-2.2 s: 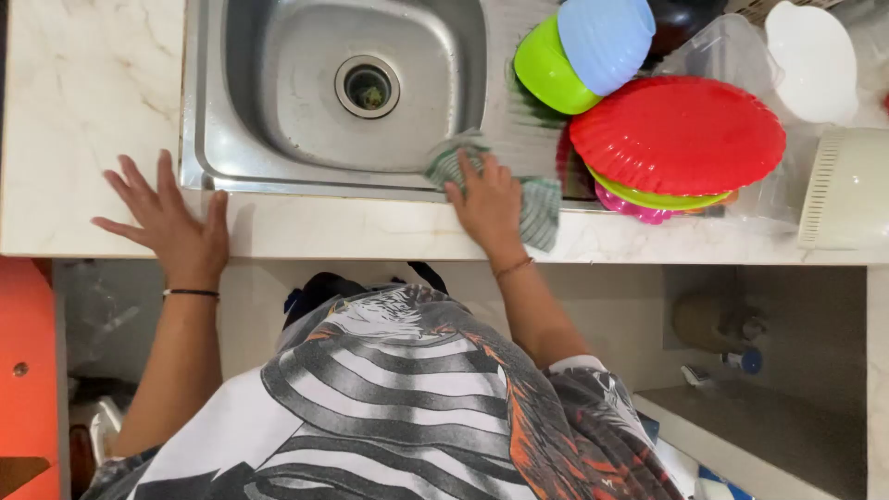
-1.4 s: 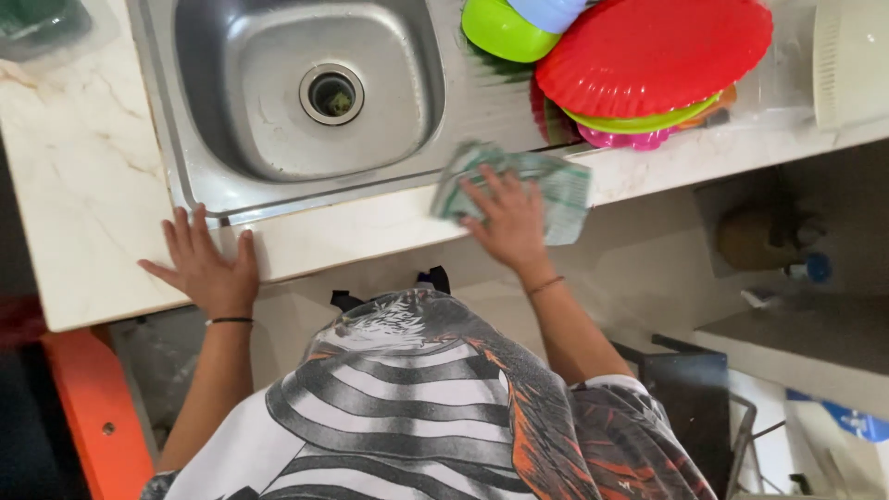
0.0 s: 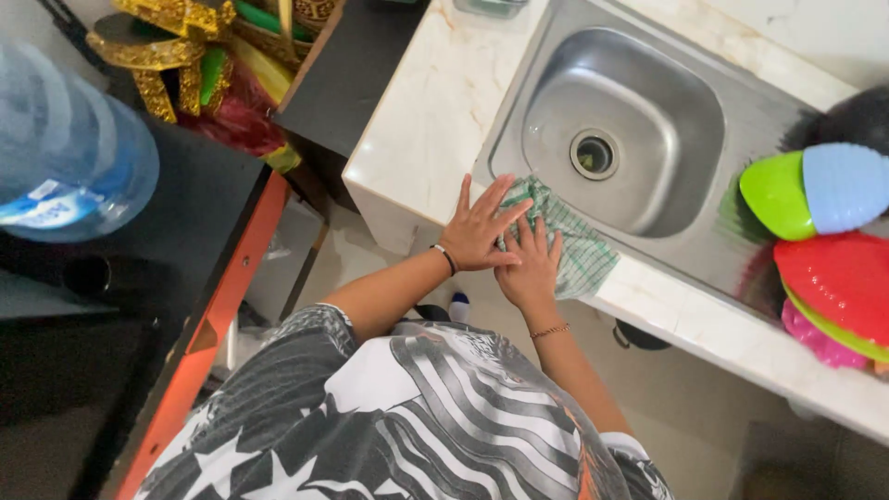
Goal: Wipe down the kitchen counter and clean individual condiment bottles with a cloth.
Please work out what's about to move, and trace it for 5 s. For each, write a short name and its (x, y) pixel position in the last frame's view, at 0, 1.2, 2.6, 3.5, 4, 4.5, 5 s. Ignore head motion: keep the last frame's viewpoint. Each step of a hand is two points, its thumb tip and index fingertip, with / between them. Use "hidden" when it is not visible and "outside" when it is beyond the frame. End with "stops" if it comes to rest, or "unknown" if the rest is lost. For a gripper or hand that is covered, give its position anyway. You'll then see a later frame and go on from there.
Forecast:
green checked cloth: (558, 243) (461, 170) (549, 91) (491, 245) (664, 362) (517, 289) (351, 164)
left hand: (522, 261)/(525, 198) (432, 248)/(391, 213) (442, 255)/(400, 220) (421, 241)/(401, 187) (419, 252)/(402, 201) (441, 276)/(437, 214) (367, 177)/(368, 138)
right hand: (497, 256)/(504, 226) (427, 215)/(410, 190) (533, 111)/(535, 85) (438, 260)/(447, 221) (642, 326)/(670, 320) (468, 269)/(490, 238) (462, 267)/(461, 250)

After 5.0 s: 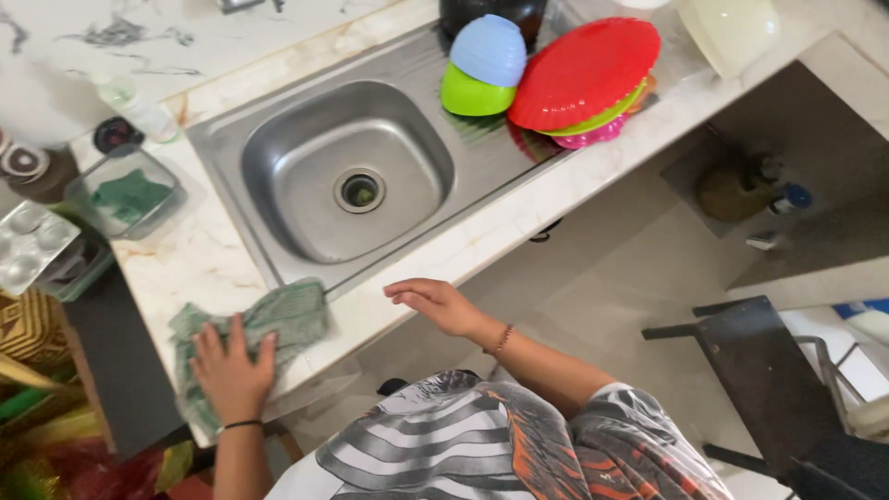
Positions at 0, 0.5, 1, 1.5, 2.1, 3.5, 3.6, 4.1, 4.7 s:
red and yellow checked cloth: hidden hidden hidden hidden outside (887, 229) outside outside outside
left hand: (272, 337)/(235, 314) (401, 250)/(396, 253) (611, 303)/(594, 307) (648, 275)/(634, 271) (811, 354)/(826, 341) (808, 243)/(850, 224) (816, 222)/(854, 203) (877, 133)/(886, 115) outside
right hand: (404, 299)/(389, 291) (606, 361)/(602, 342) (704, 406)/(701, 386) (704, 373)/(707, 355) outside (797, 268)/(825, 226) (824, 249)/(847, 203) outside outside

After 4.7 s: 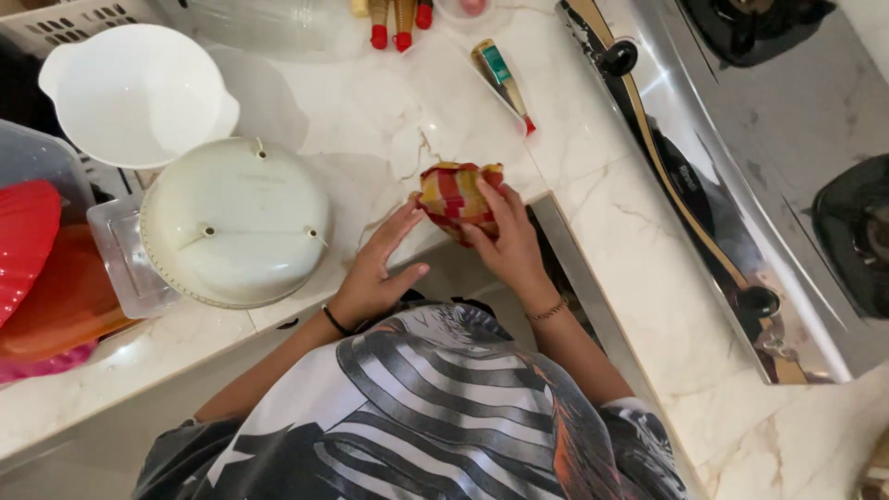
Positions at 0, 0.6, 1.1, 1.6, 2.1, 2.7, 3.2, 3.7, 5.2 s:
red and yellow checked cloth: (460, 199) (433, 184) (425, 172) (423, 156) (409, 155) (404, 155) (402, 157) (408, 159) (412, 161)
left hand: (423, 268)/(421, 213) (409, 221)/(395, 177) (410, 190)/(406, 161) (409, 173)/(407, 148) (404, 173)/(404, 150) (415, 173)/(410, 141) (414, 193)/(401, 157) (414, 191)/(398, 158) (416, 190)/(403, 164)
right hand: (466, 228)/(482, 179) (511, 37)/(517, 21) outside outside outside outside outside outside outside

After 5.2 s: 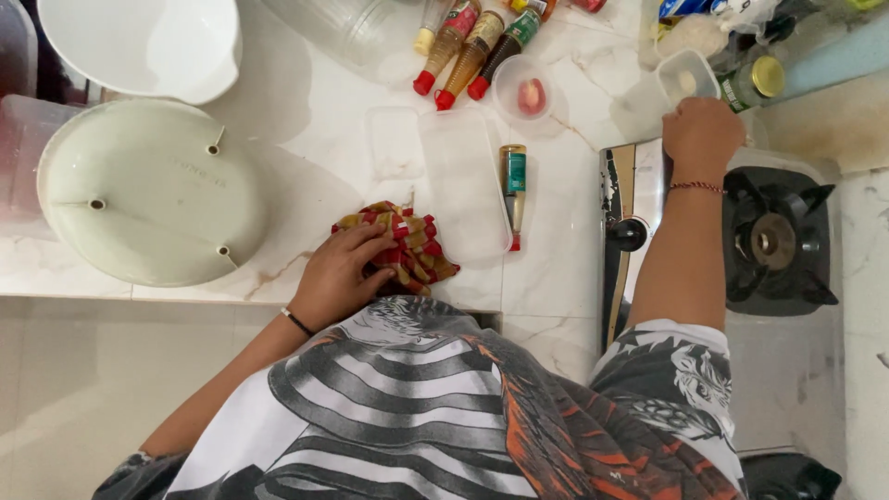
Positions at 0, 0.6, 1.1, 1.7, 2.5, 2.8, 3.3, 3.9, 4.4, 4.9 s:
red and yellow checked cloth: (399, 247) (397, 249) (397, 252) (396, 252) (396, 252) (394, 249) (387, 247) (383, 254) (355, 260) (422, 237)
sauce bottle with teal label and red cap: (514, 193) (514, 193) (514, 193) (514, 193) (514, 193) (505, 199) (461, 161) (536, 181) (354, 265) (303, 271)
tall square clear container: (674, 90) (642, 104) stops
round clear tub with red food: (524, 92) (519, 94) (681, 59) (701, 85) (687, 87) stops
left hand: (390, 274)/(390, 243) (386, 273)/(387, 243) (385, 275)/(386, 243) (385, 275)/(387, 245) (386, 274)/(387, 243) (380, 273)/(382, 241) (378, 272)/(374, 243) (372, 291)/(378, 242) (346, 302)/(336, 234) (322, 283)/(318, 247)
right hand: (669, 116)/(682, 115) (535, 100)/(540, 101) (705, 75)/(697, 76) (723, 98)/(714, 104) (580, 120)/(586, 102) (488, 176)/(494, 147) (434, 170)/(440, 140) (538, 135)/(550, 125) (434, 225)/(429, 221) (391, 259)/(407, 235)

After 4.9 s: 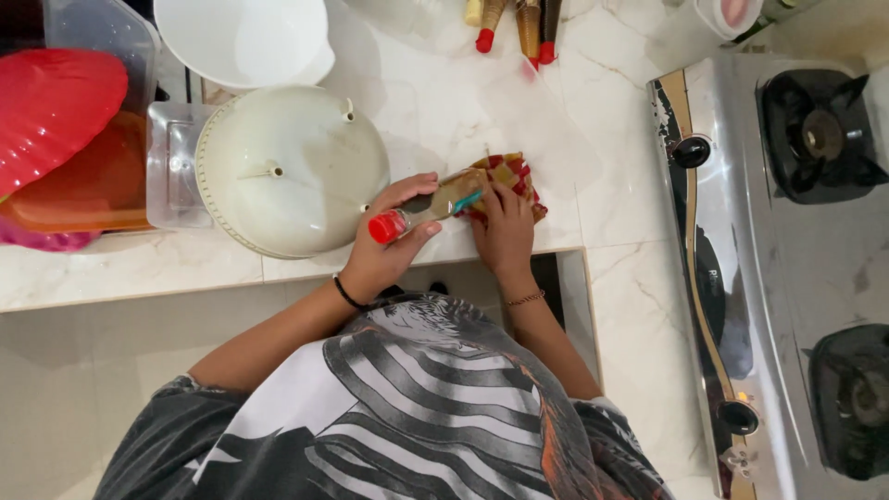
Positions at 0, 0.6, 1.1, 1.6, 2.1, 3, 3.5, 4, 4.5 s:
red and yellow checked cloth: (497, 190) (515, 196) (540, 217) (533, 234) (513, 232) (489, 208) (457, 226) (479, 196) (486, 204)
sauce bottle with teal label and red cap: (433, 207) (465, 209) (534, 229) (492, 207) (505, 253) (474, 163) (496, 227) (441, 140) (460, 134)
left hand: (437, 227)/(433, 191) (477, 213)/(479, 189) (523, 254)/(544, 234) (475, 185)/(481, 187) (514, 264)/(516, 244) (471, 163)/(473, 136) (520, 225)/(500, 204) (417, 116)/(418, 124) (426, 107)/(438, 114)
right hand: (469, 218)/(484, 191) (482, 235)/(509, 192) (581, 197)/(552, 174) (527, 245)/(560, 210) (523, 204)/(499, 199) (486, 200)/(498, 128) (450, 202)/(435, 175) (490, 172)/(471, 143) (463, 210)/(481, 166)

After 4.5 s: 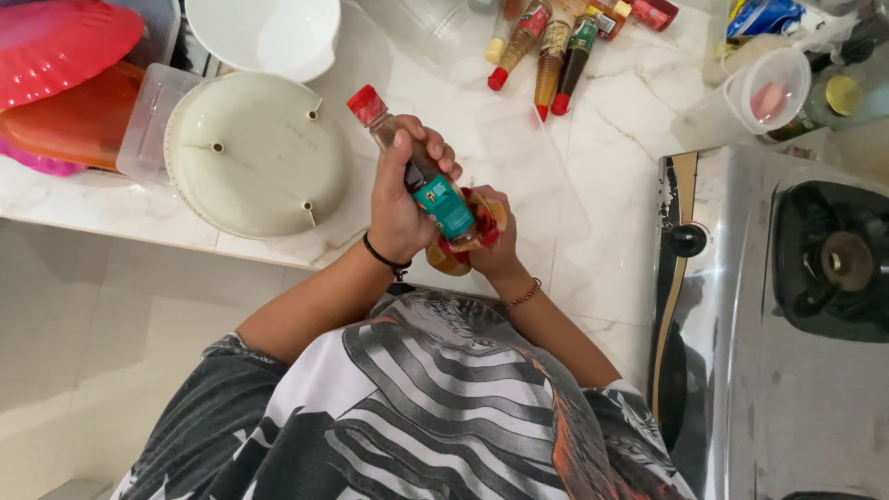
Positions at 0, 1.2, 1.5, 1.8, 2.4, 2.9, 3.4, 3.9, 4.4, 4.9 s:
red and yellow checked cloth: (468, 236) (460, 207) (457, 207) (457, 207) (459, 207) (457, 211) (458, 208) (457, 210) (451, 193) (444, 190)
sauce bottle with teal label and red cap: (417, 167) outside outside (747, 0) outside outside outside outside stops
red chili sauce bottle: (649, 11) (649, 11) (649, 11) (649, 11) (649, 11) (649, 11) (649, 11) (655, 22) (629, 39) (548, 63)
left hand: (401, 133)/(417, 142) (467, 238)/(459, 188) (463, 236)/(458, 186) (464, 239)/(462, 191) (466, 237)/(467, 192) (464, 240)/(465, 199) (462, 239)/(466, 199) (463, 239)/(465, 200) (464, 218)/(462, 179) (472, 189)/(461, 140)
right hand: (444, 236)/(472, 198) (705, 25)/(743, 10) (703, 34)/(734, 18) (703, 36)/(743, 27) (704, 36)/(720, 34) (715, 27)/(725, 36) (707, 33)/(712, 40) (682, 35)/(691, 33) (627, 72)/(645, 59) (577, 109)/(561, 109)

